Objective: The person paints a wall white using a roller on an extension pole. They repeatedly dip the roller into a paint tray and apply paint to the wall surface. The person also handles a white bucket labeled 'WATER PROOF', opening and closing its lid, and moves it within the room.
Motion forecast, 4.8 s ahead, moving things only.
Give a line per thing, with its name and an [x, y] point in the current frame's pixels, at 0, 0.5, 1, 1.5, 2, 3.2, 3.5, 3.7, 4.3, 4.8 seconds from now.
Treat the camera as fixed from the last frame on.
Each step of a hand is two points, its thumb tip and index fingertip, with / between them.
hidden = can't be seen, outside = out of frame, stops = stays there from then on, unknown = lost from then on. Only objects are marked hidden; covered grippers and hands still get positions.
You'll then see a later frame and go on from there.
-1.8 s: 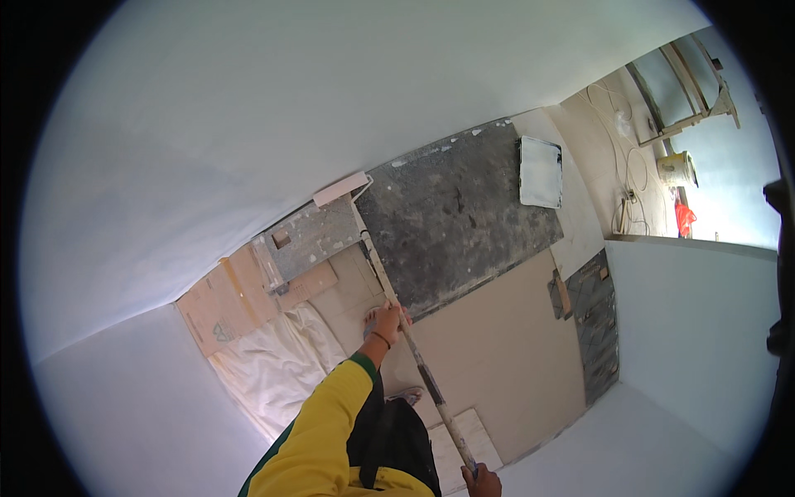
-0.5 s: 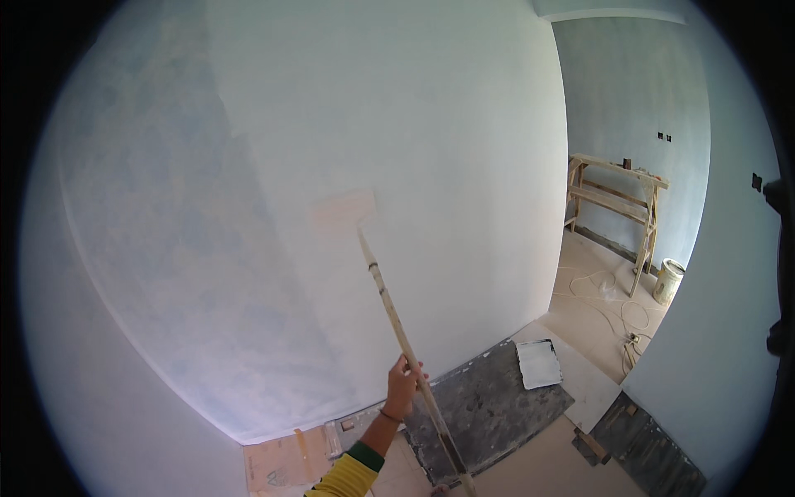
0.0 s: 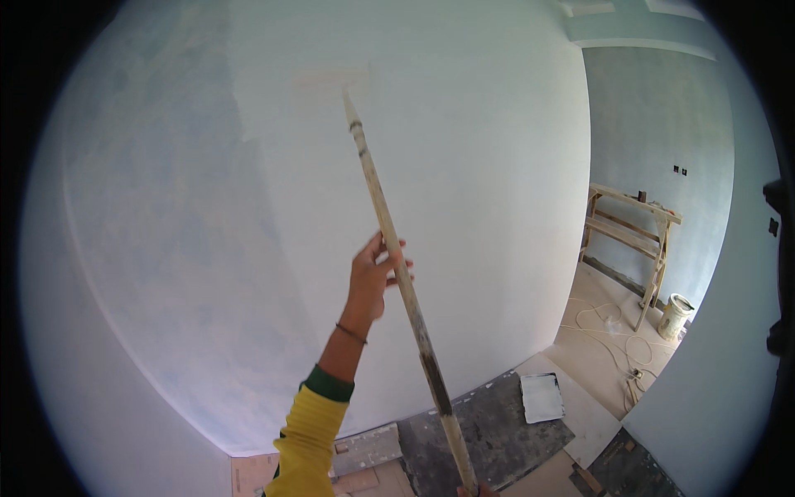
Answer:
paint roller on extension pole: [405, 283] [536, 318] [615, 435] [599, 440] [579, 494] hidden hidden hidden hidden hidden
left hand: [401, 250]/[398, 234] [515, 266]/[519, 257] [626, 437]/[624, 442] [599, 432]/[604, 441] [565, 463]/[566, 464] outside [610, 496]/outside outside outside unknown
right hand: outside/[474, 489] outside outside outside outside outside outside outside unknown

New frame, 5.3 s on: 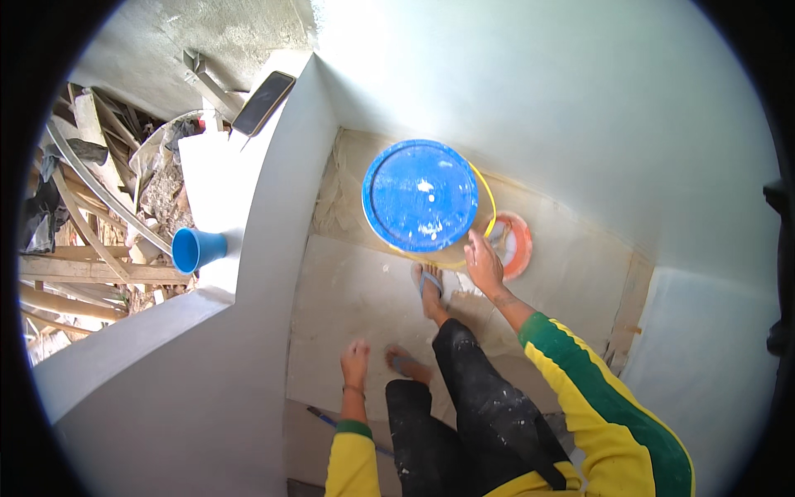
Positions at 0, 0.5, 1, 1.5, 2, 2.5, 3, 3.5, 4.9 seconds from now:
white WATER PROOF bucket with yellow handle: [425, 211] [425, 211] [425, 211] [425, 211] [423, 201] [429, 217] outside outside outside
round blue bucket lid: [420, 195] [422, 202] [402, 187] [353, 311] [363, 305] [363, 305] [363, 305] [363, 305] hidden
left hand: [362, 343]/[367, 348] [385, 231]/[367, 229] [435, 245]/[422, 226] [345, 334]/[347, 333] [395, 380]/[394, 379] [459, 470]/[459, 463] outside outside outside
right hand: [470, 247]/[474, 239] [476, 196]/[479, 197] [441, 187]/[447, 182] [490, 221]/[483, 232] [486, 234]/[483, 238] [450, 195]/[454, 208] outside outside outside

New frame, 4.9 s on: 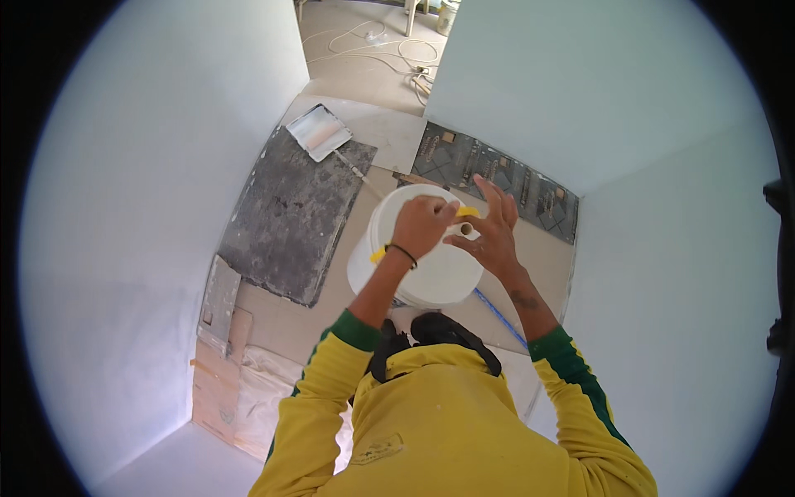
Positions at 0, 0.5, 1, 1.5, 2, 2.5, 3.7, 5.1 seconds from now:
white WATER PROOF bucket with yellow handle: [414, 248] [327, 134] [295, 93] [270, 95] [276, 118] [282, 104] [284, 84] [281, 110]
white stirring pipe: [463, 232] [359, 141] [285, 45] [267, 46] [288, 84] [297, 78] [314, 76] [306, 79]
left hand: [456, 204]/[443, 220] [290, 103]/[292, 102] [326, 202]/[335, 205] [272, 184]/[277, 185] [255, 189]/[258, 191] [253, 150]/[254, 154] [255, 105]/[252, 108] [248, 145]/[250, 149]
right hand: [450, 240]/[461, 222] [356, 149]/[362, 136] [278, 48]/[288, 41] [260, 51]/[267, 50] [285, 86]/[287, 86] [294, 79]/[295, 83] [312, 74]/[311, 78] [299, 82]/[300, 81]

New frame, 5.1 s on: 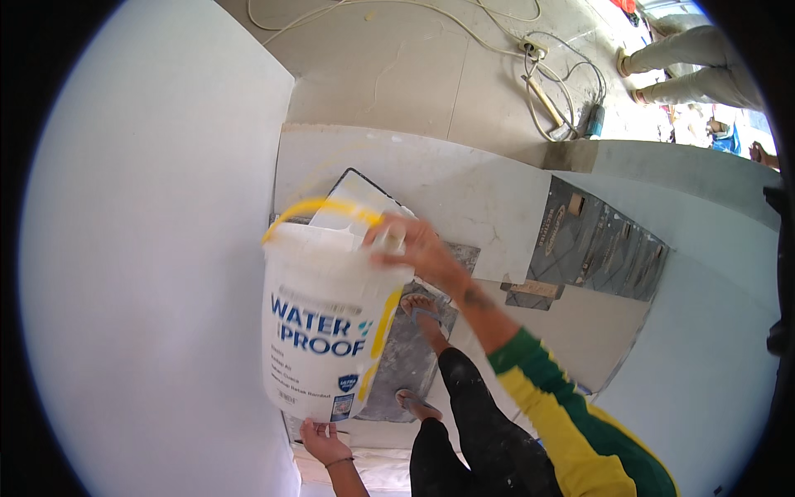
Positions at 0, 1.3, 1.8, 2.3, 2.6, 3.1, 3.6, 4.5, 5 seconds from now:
white WATER PROOF bucket with yellow handle: [330, 318] [342, 337] [369, 422] [393, 477] outside outside outside [481, 496] [481, 496]
white stirring pipe: [390, 240] hidden hidden outside outside outside outside hidden hidden
left hand: [304, 420]/[309, 418] [487, 490]/[486, 486] [604, 433]/[604, 429] [561, 482]/[560, 476] [564, 484]/[563, 479] [564, 477]/[563, 471] [569, 476]/[567, 473] outside/[532, 495] [531, 487]/[527, 483]
right hand: [372, 263]/[370, 249] [350, 458]/[344, 451] outside outside outside outside outside outside [538, 482]/[536, 480]

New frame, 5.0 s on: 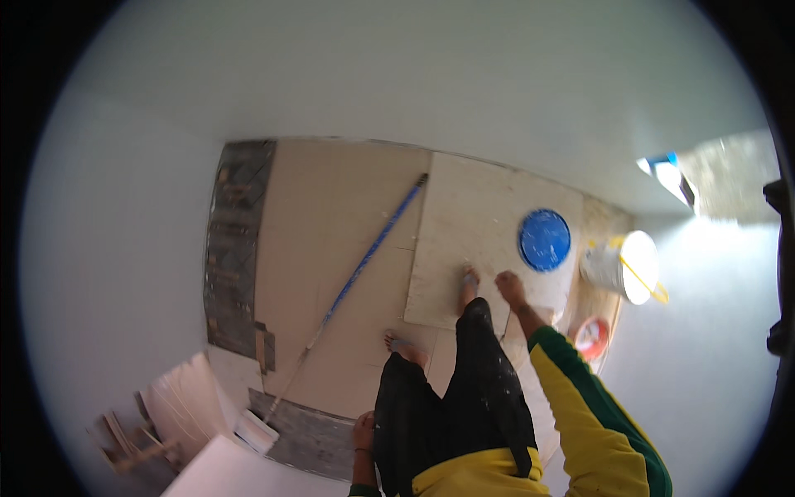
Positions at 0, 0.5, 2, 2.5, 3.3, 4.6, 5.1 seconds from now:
paint roller on extension pole: [323, 324] [323, 324] [323, 324] [323, 324] [323, 324] [272, 377] [236, 408]
round blue bucket lid: [544, 240] [544, 240] [544, 237] [615, 231] [636, 258] hidden hidden
left hand: [372, 414]/[372, 412] [406, 394]/[410, 394] [432, 350]/[431, 356] [417, 346]/[416, 350] [425, 350]/[423, 356] [320, 361]/[317, 342] [253, 390]/[258, 382]
right hand: [495, 279]/[497, 278] [458, 292]/[462, 293] [531, 219]/[529, 217] [635, 235]/[635, 236] [617, 266]/[624, 262] [370, 292]/[370, 284] [312, 337]/[314, 324]

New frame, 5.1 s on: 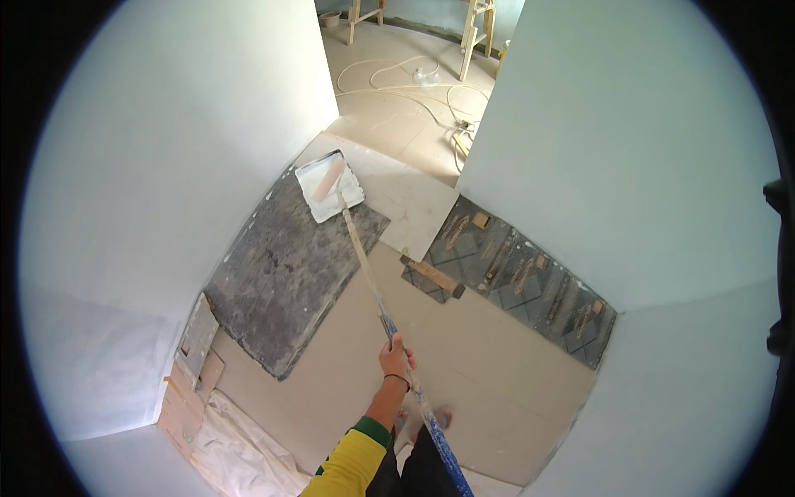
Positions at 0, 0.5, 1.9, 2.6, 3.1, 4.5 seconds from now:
paint roller on extension pole: [390, 329] [404, 292] [334, 189] [321, 225] [321, 364] hidden
left hand: [397, 334]/[404, 342] [406, 308]/[409, 317] [381, 259]/[383, 262] [377, 269]/[376, 274] [398, 361]/[388, 360] unknown

